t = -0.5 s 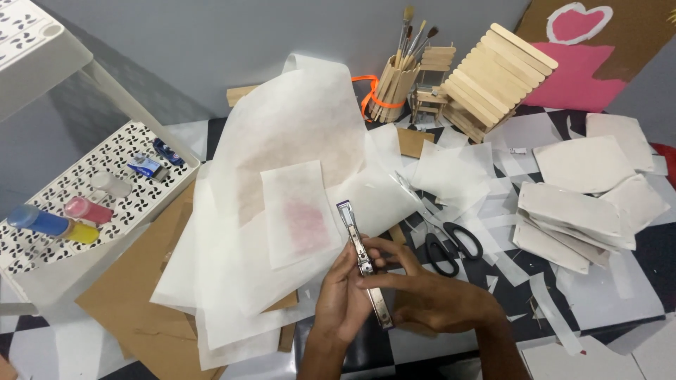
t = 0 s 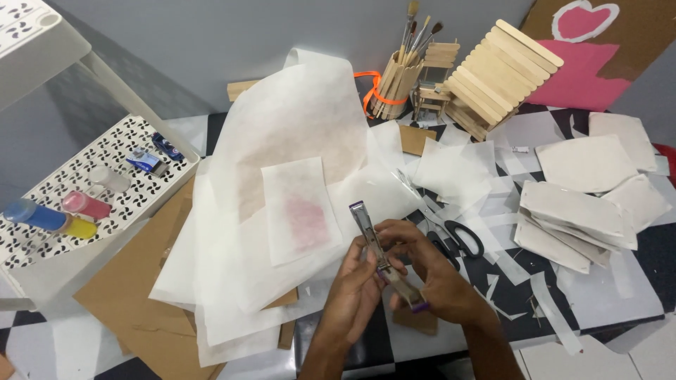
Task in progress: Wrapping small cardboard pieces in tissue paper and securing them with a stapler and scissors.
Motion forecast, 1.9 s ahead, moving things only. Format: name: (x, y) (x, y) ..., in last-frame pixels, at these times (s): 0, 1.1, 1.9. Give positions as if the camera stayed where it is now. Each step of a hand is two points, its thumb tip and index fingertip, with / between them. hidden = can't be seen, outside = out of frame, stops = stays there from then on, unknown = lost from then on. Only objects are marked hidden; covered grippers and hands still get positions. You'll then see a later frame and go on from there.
purple and metal stapler: (384, 264) (433, 237) (387, 231)
small folded tissue paper with pink patch: (297, 210) (297, 210) (312, 215)
left hand: (375, 252)/(378, 241) (273, 253)/(272, 238) (306, 247)/(263, 222)
right hand: (386, 301)/(381, 236) (420, 229)/(410, 220) (375, 237)/(373, 233)

